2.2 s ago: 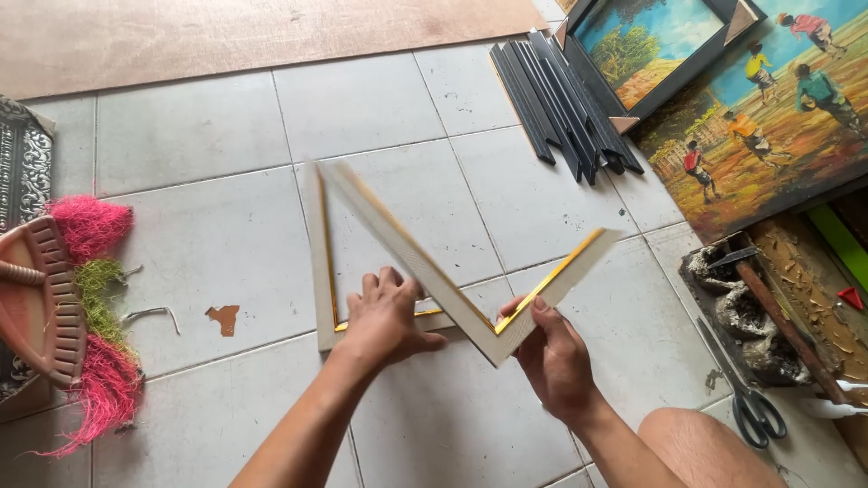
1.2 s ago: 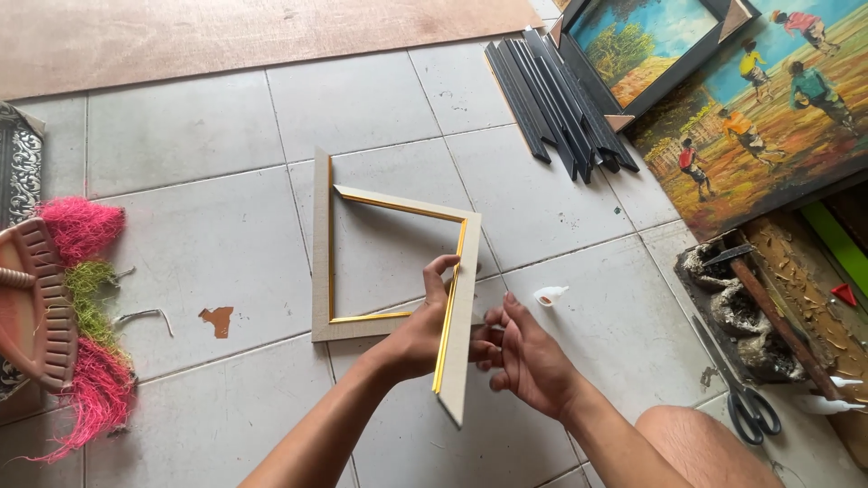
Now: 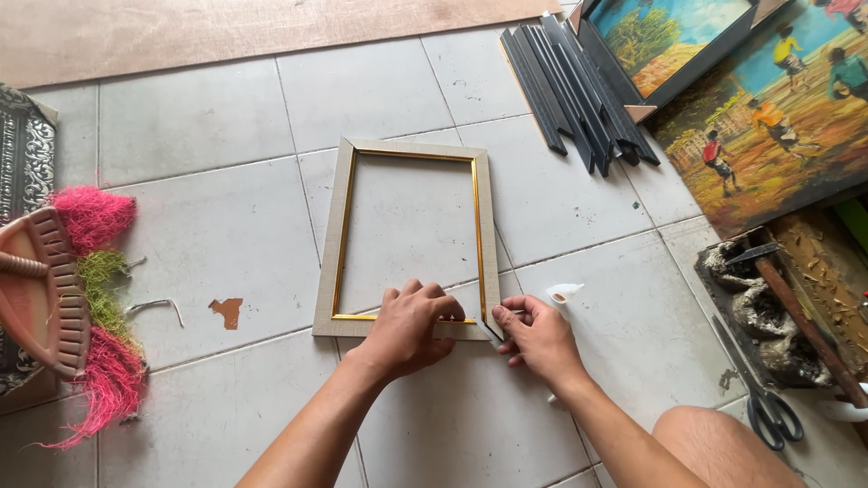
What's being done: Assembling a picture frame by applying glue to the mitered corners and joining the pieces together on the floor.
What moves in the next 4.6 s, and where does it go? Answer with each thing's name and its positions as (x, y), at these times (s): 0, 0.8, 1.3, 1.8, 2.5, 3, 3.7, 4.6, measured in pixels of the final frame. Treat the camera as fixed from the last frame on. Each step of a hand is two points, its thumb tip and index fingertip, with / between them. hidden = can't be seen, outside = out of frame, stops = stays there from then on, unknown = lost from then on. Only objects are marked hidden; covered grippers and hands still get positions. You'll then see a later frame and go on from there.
beige and gold L-shaped frame half: (486, 217) (481, 219) (481, 219) (474, 220) (473, 220) (462, 217) stops
left hand: (449, 341)/(456, 324) (470, 343)/(456, 324) (465, 344)/(463, 326) (468, 342)/(459, 328) (469, 342)/(458, 329) (462, 344)/(476, 315) (466, 344)/(478, 320) (464, 343)/(483, 312)
right hand: (493, 306)/(500, 309) (485, 318)/(492, 329) (484, 318)/(492, 329) (482, 319)/(488, 330) (482, 319)/(486, 329) (482, 331)/(487, 336) (491, 327)/(488, 354) (487, 328)/(486, 354)

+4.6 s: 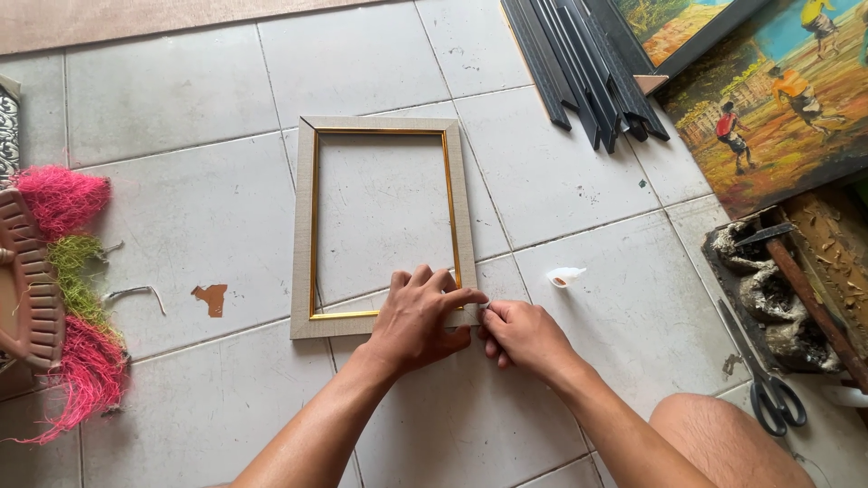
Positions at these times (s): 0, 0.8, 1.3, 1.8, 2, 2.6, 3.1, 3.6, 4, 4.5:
beige and gold L-shaped frame half: (460, 197) (459, 196) (458, 196) (456, 193) (446, 187) stops
beige and gold L-shaped frame half: (302, 243) (301, 240) (302, 240) (298, 238) (290, 237) stops
small white glue bottle: (563, 277) (563, 277) (563, 277) (563, 277) (559, 278) (504, 323) stops
left hand: (462, 330)/(481, 299) (460, 327)/(479, 302) (461, 328)/(477, 308) (457, 326)/(472, 310) (449, 317)/(464, 302) stops
right hand: (486, 315)/(484, 341) (481, 312)/(483, 340) (493, 325)/(489, 343) (558, 299)/(594, 266) (546, 279)/(550, 265) (505, 339)/(504, 322) stops

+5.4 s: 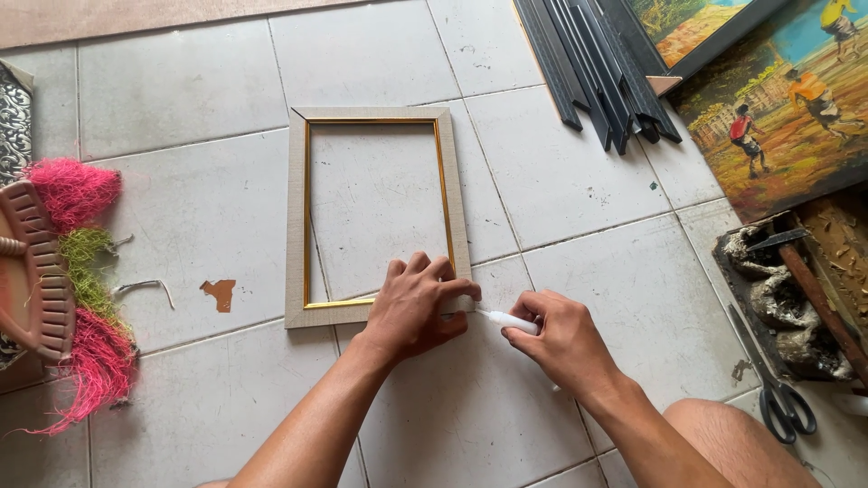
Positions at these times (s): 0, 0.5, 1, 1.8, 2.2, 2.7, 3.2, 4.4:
beige and gold L-shaped frame half: (453, 186) (453, 186) (454, 185) (455, 187) (454, 188) (452, 188) (438, 181) (448, 208)
beige and gold L-shaped frame half: (296, 233) (296, 233) (295, 233) (295, 236) (294, 236) (292, 235) (278, 232) (291, 252)
small white glue bottle: (514, 323) (515, 321) (514, 322) (573, 272) stops
left hand: (457, 317)/(472, 300) (458, 317)/(472, 300) (458, 317)/(471, 300) (458, 318)/(471, 302) (465, 318)/(478, 298) (460, 317)/(473, 297) (450, 308)/(459, 293) (444, 328)/(426, 335)
right hand: (509, 333)/(513, 326) (509, 332)/(515, 326) (510, 332)/(515, 326) (561, 281)/(586, 258) (493, 305)/(499, 301) (481, 306)/(497, 286) (503, 287)/(505, 330) (524, 306)/(520, 327)

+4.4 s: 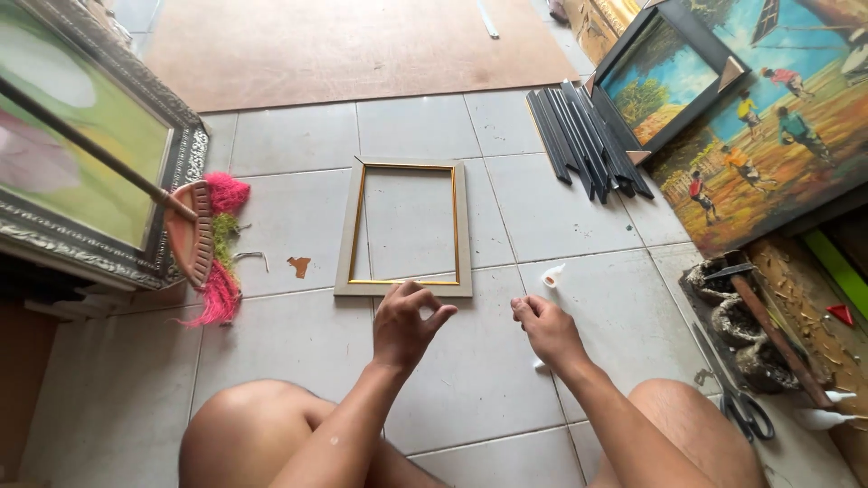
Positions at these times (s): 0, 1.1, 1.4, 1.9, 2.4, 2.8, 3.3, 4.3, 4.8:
beige and gold L-shaped frame half: (461, 217) (457, 216) (458, 251) (434, 308) (394, 392) (379, 372) (351, 273) (355, 259) (356, 256)
beige and gold L-shaped frame half: (349, 237) (340, 238) (332, 237) (363, 215) (434, 258) (448, 255) (471, 245) (477, 236) (477, 234)
left hand: (452, 307)/(438, 313) (431, 305)/(413, 284) (396, 306)/(377, 314) (324, 327)/(297, 289) (319, 294)/(321, 257) (498, 401)/(486, 354) (411, 347)/(432, 325) (468, 332)/(469, 315) (469, 327)/(469, 313)
right hand: (518, 302)/(515, 323) (523, 332)/(519, 334) (519, 328)/(515, 332) (521, 317)/(516, 318) (517, 315)/(512, 310) (519, 308)/(514, 301) (503, 326)/(490, 313) (488, 306)/(494, 323) (486, 307)/(492, 323)

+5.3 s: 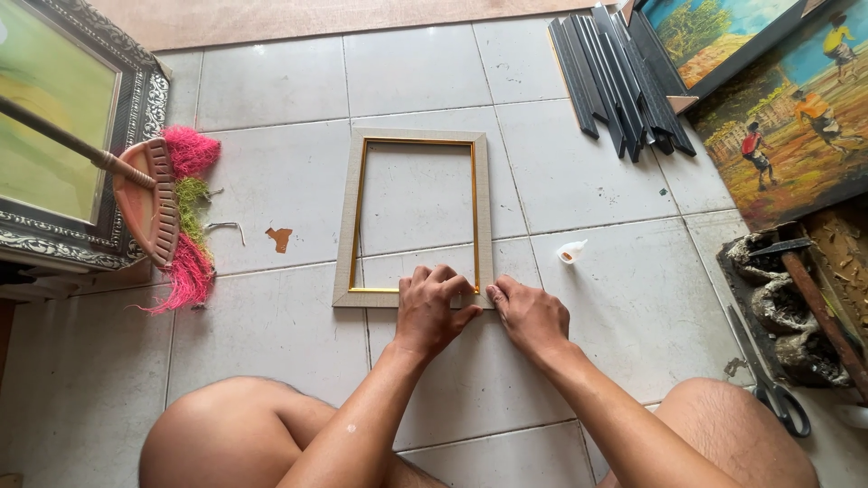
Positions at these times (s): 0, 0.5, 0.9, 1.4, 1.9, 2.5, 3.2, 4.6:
small white glue bottle: (570, 252) (570, 252) (570, 252) (570, 252) (570, 252) (570, 252) (526, 312) (523, 316)
left hand: (475, 308)/(469, 297) (476, 309)/(471, 295) (474, 309)/(470, 293) (476, 314)/(491, 290) stops
right hand: (492, 285)/(501, 306) (492, 288)/(501, 306) (493, 287)/(500, 305) (496, 300)/(498, 308) (539, 294)/(542, 288) (570, 251)/(574, 247) (528, 332)/(525, 318) (515, 332)/(520, 324)

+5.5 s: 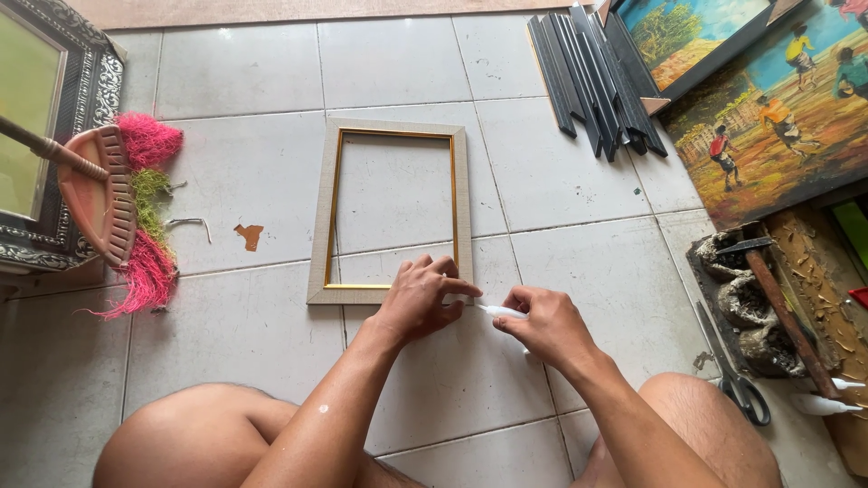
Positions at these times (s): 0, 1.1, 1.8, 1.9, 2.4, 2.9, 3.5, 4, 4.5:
beige and gold L-shaped frame half: (321, 226) (322, 225) (316, 229) (317, 230) (316, 231) (315, 222) (315, 224) (319, 226) (313, 252)
beige and gold L-shaped frame half: (462, 198) (463, 198) (452, 191) (453, 191) (453, 192) (456, 192) (455, 194) (461, 205) (477, 236)
small white glue bottle: (506, 313) (506, 312) (552, 263) stops
left hand: (458, 304)/(476, 295) (459, 303)/(475, 295) (461, 294)/(475, 284) (460, 294)/(474, 284) (461, 295)/(475, 285) (459, 296)/(468, 290) (467, 294)/(465, 297) (449, 311)/(432, 270) (441, 332)/(438, 313)
right hand: (495, 329)/(502, 325) (498, 333)/(502, 323) (551, 277)/(575, 254) (552, 283)/(570, 275) (491, 300)/(496, 298) (504, 276)/(503, 315) (493, 287)/(490, 307) (487, 303)/(488, 298) (493, 281)/(470, 292)

